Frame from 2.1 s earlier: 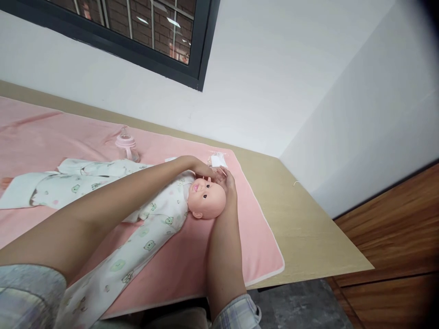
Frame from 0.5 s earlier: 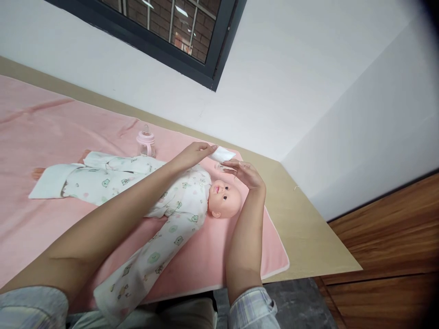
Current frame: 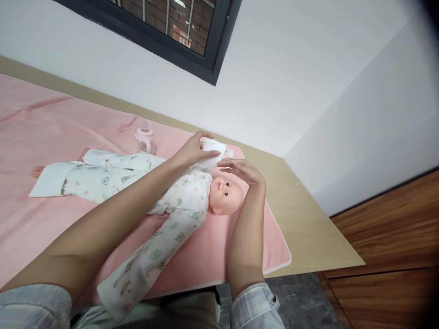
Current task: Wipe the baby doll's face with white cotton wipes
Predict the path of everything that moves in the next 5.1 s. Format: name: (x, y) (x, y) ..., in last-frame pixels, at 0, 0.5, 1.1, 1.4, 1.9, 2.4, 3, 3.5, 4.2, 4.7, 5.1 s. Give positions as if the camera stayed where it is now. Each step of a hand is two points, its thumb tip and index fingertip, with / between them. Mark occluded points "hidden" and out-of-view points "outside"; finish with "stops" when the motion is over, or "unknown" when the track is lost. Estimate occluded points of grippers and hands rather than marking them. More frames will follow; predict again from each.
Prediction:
white cotton wipe: (213, 149) (215, 160) (216, 165) (213, 163) (210, 184) (211, 185) (210, 182) (213, 177) (216, 176) (217, 183) (217, 181)
left hand: (220, 155)/(213, 139) (217, 161)/(218, 148) (223, 166)/(220, 167) (220, 163)/(213, 165) (215, 186)/(213, 188) (215, 187)/(213, 189) (211, 183)/(211, 184) (213, 179)/(212, 181) (215, 177)/(211, 177) (219, 185)/(214, 184) (219, 182)/(213, 181)
right hand: (232, 161)/(221, 164) (226, 163)/(223, 160) (220, 160)/(221, 153) (224, 159)/(226, 145) (225, 170)/(224, 167) (225, 170)/(225, 169) stops

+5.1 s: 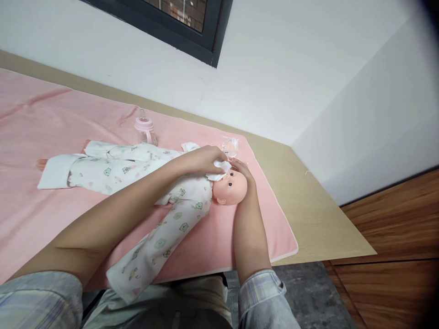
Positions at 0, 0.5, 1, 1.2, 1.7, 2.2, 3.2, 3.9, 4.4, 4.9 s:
white cotton wipe: (219, 170) (215, 169) (216, 171) (215, 170) (218, 167) (219, 166) (220, 167) (218, 151) (241, 144) (240, 145)
left hand: (222, 172)/(215, 170) (218, 172)/(211, 170) (217, 174)/(219, 175) (216, 173)/(215, 174) (219, 169)/(214, 171) (220, 166)/(219, 168) (222, 167)/(219, 170) (216, 150)/(215, 149) (201, 131)/(202, 126) (189, 123)/(186, 113)
right hand: (228, 160)/(230, 158) (230, 159)/(230, 158) (229, 160)/(231, 158) (230, 159)/(231, 158) (230, 159)/(230, 159) (228, 160)/(228, 158) (230, 160)/(231, 159) (230, 152)/(227, 154) (245, 146)/(243, 145) (243, 147)/(242, 142)

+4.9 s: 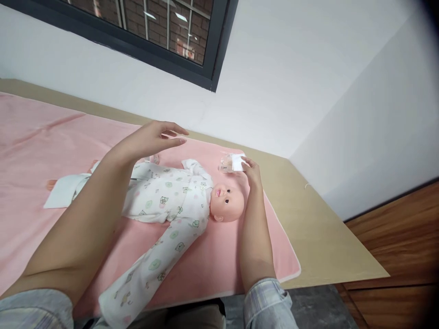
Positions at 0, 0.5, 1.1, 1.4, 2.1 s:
white cotton wipe: (238, 162) (231, 161) stops
baby bottle with pink handles: (155, 159) (155, 159) (150, 150) (163, 151) (200, 155)
clear plastic bottle cap: hidden hidden (239, 175) (243, 180) (228, 138)
left hand: (188, 146)/(187, 136) (186, 142)/(183, 133) (149, 153)/(151, 140) unknown
right hand: (241, 164)/(240, 158) (235, 165)/(235, 159) (240, 177)/(241, 171) (242, 185)/(242, 175) (223, 147)/(232, 124)

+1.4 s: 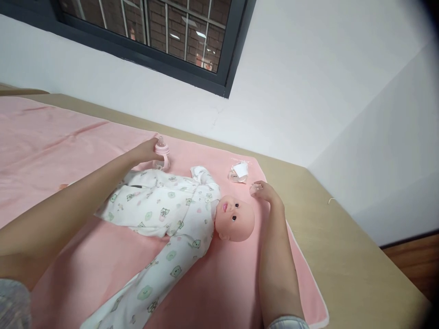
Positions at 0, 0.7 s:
baby bottle with pink handles: (167, 156) (205, 162)
clear plastic bottle cap: (255, 190) (237, 146)
right hand: (254, 195)/(254, 184) (231, 156)/(243, 129)

